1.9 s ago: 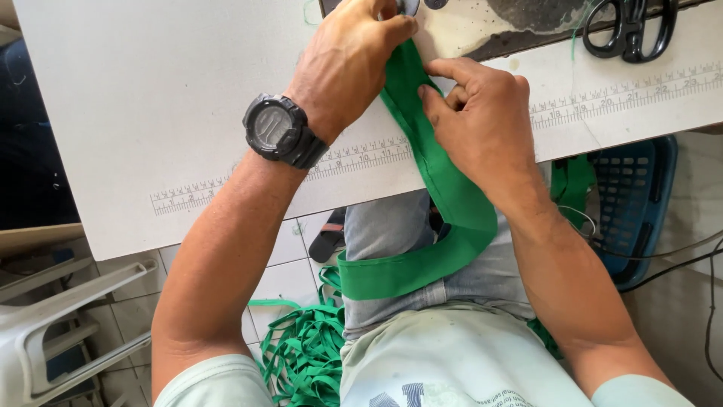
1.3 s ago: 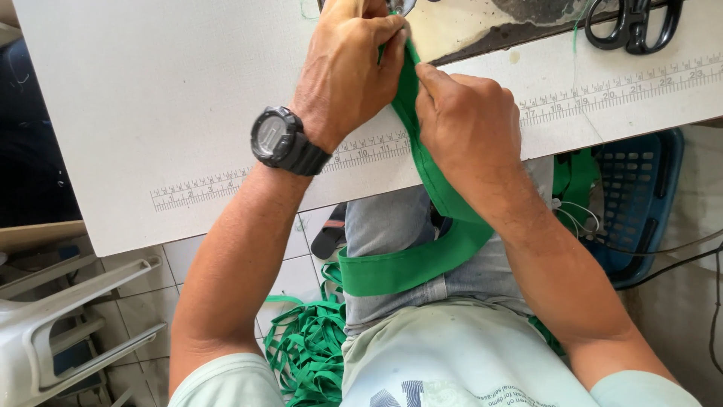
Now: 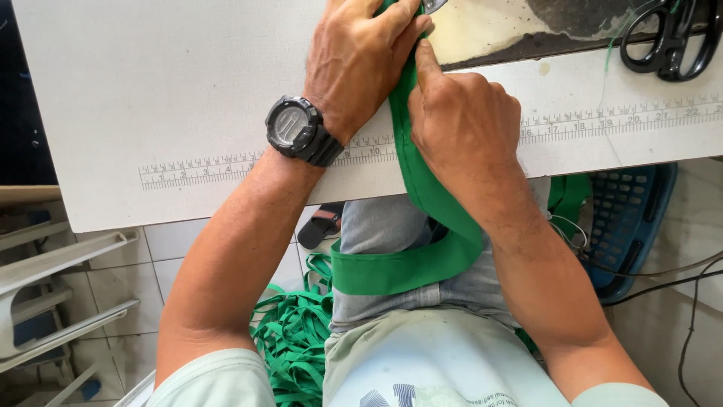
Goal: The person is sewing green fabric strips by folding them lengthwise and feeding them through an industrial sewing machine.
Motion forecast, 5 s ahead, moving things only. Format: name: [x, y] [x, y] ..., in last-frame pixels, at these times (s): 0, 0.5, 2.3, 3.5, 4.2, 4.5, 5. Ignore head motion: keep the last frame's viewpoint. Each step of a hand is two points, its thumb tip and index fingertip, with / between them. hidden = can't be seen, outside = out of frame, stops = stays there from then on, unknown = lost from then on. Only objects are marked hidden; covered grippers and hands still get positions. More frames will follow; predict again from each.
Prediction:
wide green fabric strip: [438, 199] [439, 202] [412, 189] [421, 198] [425, 184] [425, 178] [424, 155]
left hand: [423, 15]/[409, 11] [422, 15]/[401, 22] [408, 36]/[391, 43] [387, 194]/[426, 170] [404, 121]/[431, 98] [406, 116]/[428, 98] [412, 97]/[429, 79]
right hand: [423, 88]/[424, 43] [417, 87]/[422, 40] [403, 165]/[436, 92] [449, 201]/[431, 196] [467, 196]/[438, 202] [463, 193]/[440, 198] [454, 180]/[445, 184]

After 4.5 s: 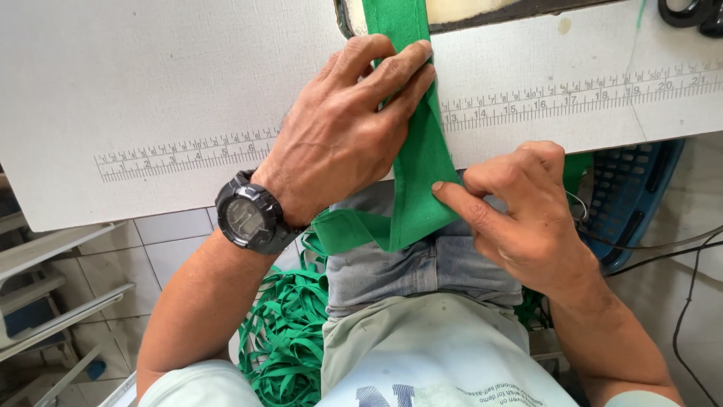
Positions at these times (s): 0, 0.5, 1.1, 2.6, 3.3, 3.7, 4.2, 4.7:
wide green fabric strip: [424, 164] [422, 137] [399, 145] [419, 209] [421, 197] [414, 174] [398, 126] [424, 213]
left hand: [400, 91]/[426, 68] [406, 67]/[427, 44] [397, 52]/[421, 11] [394, 119]/[430, 98] [408, 109]/[427, 95] [397, 85]/[421, 65] [391, 20]/outside [417, 106]/[450, 77]
right hand: [467, 180]/[440, 185] [456, 165]/[445, 169] [403, 182]/[399, 177] [464, 288]/[440, 280] [458, 283]/[439, 277] [453, 261]/[433, 254] [426, 196]/[418, 195] [455, 292]/[443, 290]

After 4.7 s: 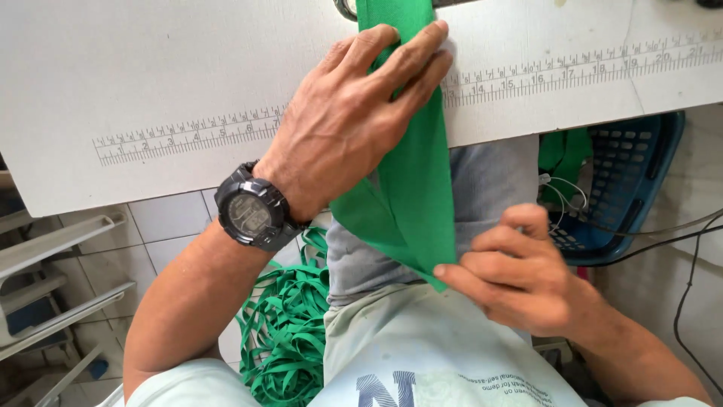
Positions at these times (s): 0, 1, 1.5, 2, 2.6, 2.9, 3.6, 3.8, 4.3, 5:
wide green fabric strip: [420, 187] [422, 184] [420, 164] [404, 117] [412, 111] [400, 113] [426, 174] [424, 204] [426, 197] [425, 189]
left hand: [412, 79]/[444, 47] [402, 78]/[432, 45] [398, 80]/[430, 45] outside [369, 111]/[401, 75] [355, 200]/[349, 169] [449, 312]/[423, 310] [396, 75]/[446, 46] [410, 49]/[426, 30] [408, 49]/[425, 31]
right hand: [453, 265]/[441, 264] [462, 265]/[445, 265] [458, 256]/[444, 254] [440, 186]/[431, 190] [440, 187]/[449, 179] [414, 180]/[418, 184] [459, 300]/[455, 275] [445, 276]/[453, 273] [444, 273]/[460, 280] [442, 268]/[454, 272]

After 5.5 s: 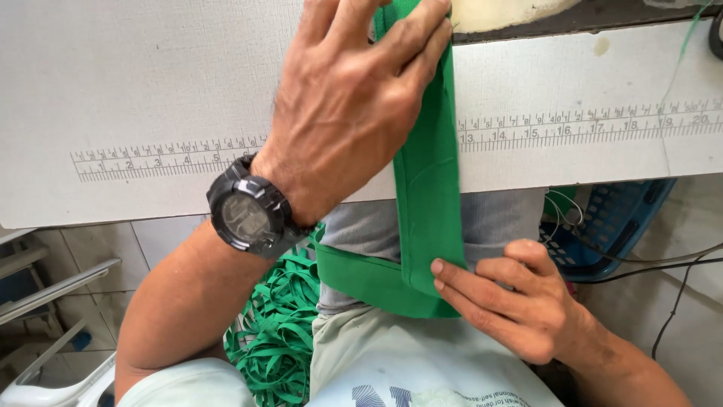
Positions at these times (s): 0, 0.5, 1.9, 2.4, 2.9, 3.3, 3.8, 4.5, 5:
wide green fabric strip: [430, 203] [425, 182] [422, 232] [420, 199] [425, 184] [419, 229] [424, 258] [420, 248] [420, 203]
left hand: [432, 41]/[443, 12] [384, 18]/outside [420, 94]/[440, 74] [407, 50]/[443, 23] unknown
right hand: [450, 287]/[444, 281] [437, 247]/[430, 241] [449, 330]/[443, 329] [447, 281]/[444, 282] [431, 232]/[421, 234] [424, 301]/[438, 310] [486, 339]/[484, 362] [480, 326]/[491, 354] [451, 274]/[480, 289]

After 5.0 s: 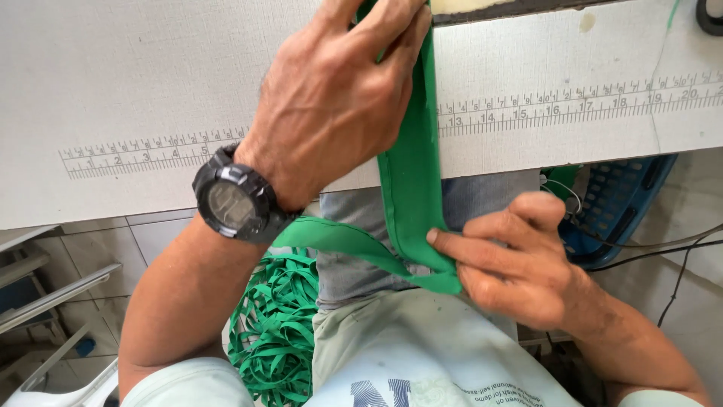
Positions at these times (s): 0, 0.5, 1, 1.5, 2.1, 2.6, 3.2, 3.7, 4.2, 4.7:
wide green fabric strip: [411, 187] [415, 178] [438, 206] [419, 223] [410, 216] [409, 189] [406, 157] [425, 201] [420, 232] [411, 222]
left hand: [402, 34]/outside [391, 22]/[397, 22] [415, 82]/[444, 56] [395, 85]/[436, 51] [402, 86]/[435, 55] [408, 67]/[431, 27] [377, 14]/outside [410, 98]/[449, 68] [400, 96]/[438, 70] [406, 100]/[430, 67]
right hand: [445, 257]/[475, 272] [424, 238]/[411, 231] [464, 254]/[451, 254] [456, 329]/[467, 342] [458, 317]/[467, 332] [457, 288]/[466, 305] [431, 238]/[424, 242] [445, 265]/[437, 266] [443, 351]/[454, 359] [445, 343]/[451, 346]

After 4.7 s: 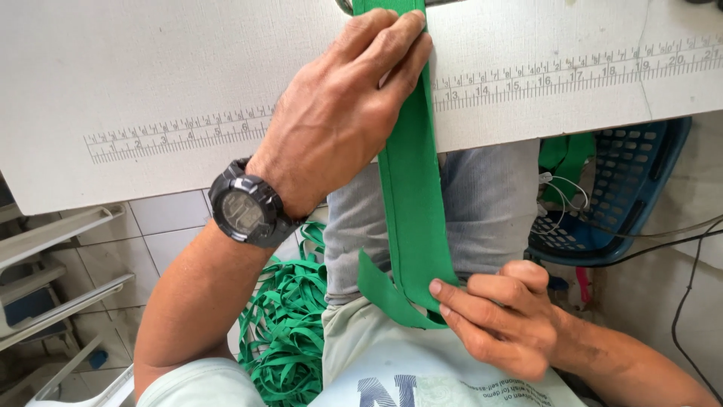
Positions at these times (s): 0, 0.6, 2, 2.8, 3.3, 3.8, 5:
wide green fabric strip: [412, 187] [408, 135] [417, 207] [411, 171] [414, 180] [413, 180] [413, 123]
left hand: [404, 69]/[424, 36] outside [406, 74]/[421, 48] outside [412, 53]/[432, 20] [403, 64]/[418, 40] [365, 3]/outside
right hand: [450, 307]/[456, 312] [435, 219]/[434, 228] [464, 323]/[466, 322] [443, 227]/[446, 231] [438, 301]/[446, 300] [445, 308]/[452, 314] [444, 200]/[431, 201]

